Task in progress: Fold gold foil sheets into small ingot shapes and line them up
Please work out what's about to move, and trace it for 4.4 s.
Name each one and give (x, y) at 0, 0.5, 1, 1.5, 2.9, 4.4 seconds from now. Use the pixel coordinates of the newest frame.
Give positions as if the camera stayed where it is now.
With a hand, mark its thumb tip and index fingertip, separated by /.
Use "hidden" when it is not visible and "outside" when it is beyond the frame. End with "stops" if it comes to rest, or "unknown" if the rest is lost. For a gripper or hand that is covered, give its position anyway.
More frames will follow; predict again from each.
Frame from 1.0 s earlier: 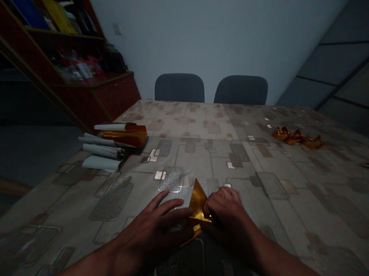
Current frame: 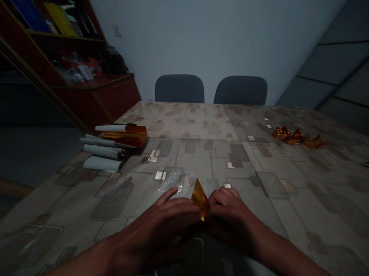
partly folded gold foil sheet: (201, 209) (206, 203) (202, 223) (197, 227) (197, 225) (192, 228)
left hand: (183, 255)/(202, 218) (195, 205)/(198, 203) (186, 191)/(189, 191) unknown
right hand: (208, 224)/(208, 225) (217, 212)/(208, 197) (213, 213)/(208, 217) (212, 223)/(214, 229) (204, 235)/(200, 237) (194, 238)/(192, 231)

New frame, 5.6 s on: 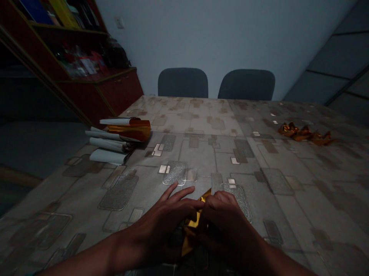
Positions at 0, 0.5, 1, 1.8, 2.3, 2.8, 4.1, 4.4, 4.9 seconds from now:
left hand: (180, 239)/(199, 208) (193, 237)/(206, 212) (192, 238)/(204, 217) (191, 237)/(204, 216) (192, 241)/(201, 220) (192, 237)/(202, 227) (188, 255)/(202, 227) (196, 229)/(200, 227) (192, 212)/(193, 206)
right hand: (199, 233)/(196, 226) (203, 230)/(199, 227) (197, 232)/(191, 219) (212, 227)/(203, 238) (210, 235)/(204, 222) (212, 238)/(203, 243) unknown

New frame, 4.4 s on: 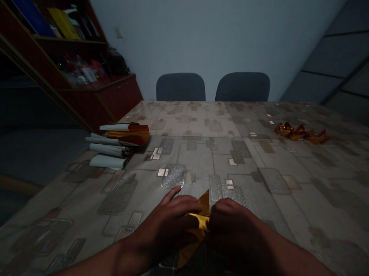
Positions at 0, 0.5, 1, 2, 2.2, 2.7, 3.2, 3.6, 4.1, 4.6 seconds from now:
partly folded gold foil sheet: (199, 225) (194, 226) (202, 222) (196, 235) (199, 229) (190, 205) (200, 200) (202, 197) stops
left hand: (194, 231)/(198, 229) (191, 214)/(191, 208) (191, 211)/(194, 220) (206, 209)/(199, 222) (202, 206)/(196, 217) (189, 183)/(185, 194) (196, 192)/(197, 196) (206, 219)/(201, 197) (204, 209)/(198, 192) (205, 212)/(204, 193)
right hand: (201, 239)/(196, 244) (198, 231)/(197, 238) (219, 198)/(220, 195) (209, 210)/(209, 213) (213, 203)/(214, 206) (207, 217)/(200, 216) (206, 209)/(211, 202) (209, 207)/(211, 191) (214, 200)/(213, 175) (208, 209)/(209, 180)

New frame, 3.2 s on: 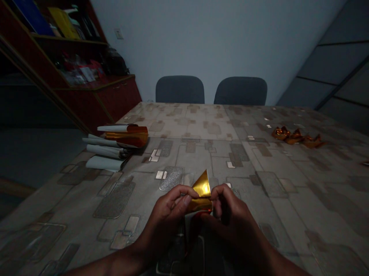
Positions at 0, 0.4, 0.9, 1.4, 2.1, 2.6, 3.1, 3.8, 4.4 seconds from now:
partly folded gold foil sheet: (199, 203) (201, 201) (202, 202) (203, 201) (207, 206) (207, 202) (213, 198) (214, 196) (211, 200)
left hand: (195, 195)/(196, 200) (205, 223)/(201, 201) (204, 213)/(197, 196) (205, 216)/(203, 196) (202, 219)/(208, 196) (201, 211)/(201, 182) (203, 209)/(199, 205) (202, 212)/(205, 217) (204, 212)/(204, 198)
right hand: (205, 213)/(210, 206) (208, 211)/(210, 194) (213, 204)/(212, 178) (207, 213)/(208, 184) (212, 202)/(209, 196) (213, 204)/(209, 192) (205, 211)/(202, 198) (213, 207)/(209, 193) (205, 218)/(203, 197)

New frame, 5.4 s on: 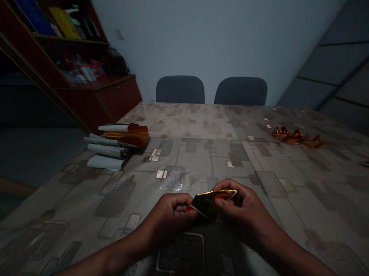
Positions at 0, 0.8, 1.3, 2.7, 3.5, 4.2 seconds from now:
partly folded gold foil sheet: (208, 205) (196, 203) (199, 210) (195, 214) (203, 203) (205, 204)
left hand: (205, 215)/(199, 217) (187, 187)/(174, 178) (191, 189)/(180, 177) (191, 202)/(200, 180) (198, 214)/(194, 225) (195, 219)/(196, 223)
right hand: (213, 202)/(215, 195) (213, 211)/(198, 212) (209, 216)/(196, 214) (211, 218)/(206, 220) (209, 209)/(210, 218) (215, 210)/(214, 213)

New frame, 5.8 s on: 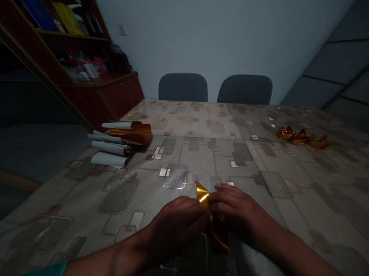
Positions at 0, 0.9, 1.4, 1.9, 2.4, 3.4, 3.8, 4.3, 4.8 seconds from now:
partly folded gold foil sheet: (210, 212) (206, 205) (207, 205) (206, 204) (204, 208) (208, 205) stops
left hand: (208, 217)/(208, 223) (201, 209)/(200, 216) (201, 203)/(201, 207) (198, 206)/(201, 204) (202, 219)/(201, 210) (203, 212)/(200, 214) (204, 208)/(198, 212) (200, 212)/(206, 211) (198, 218)/(209, 214)
right hand: (216, 213)/(210, 217) (223, 222)/(219, 228) (217, 206)/(220, 216) (217, 205)/(219, 215) (219, 210)/(222, 221) (219, 208)/(220, 216) (214, 204)/(215, 207) (214, 204)/(215, 206) (210, 205)/(214, 205)

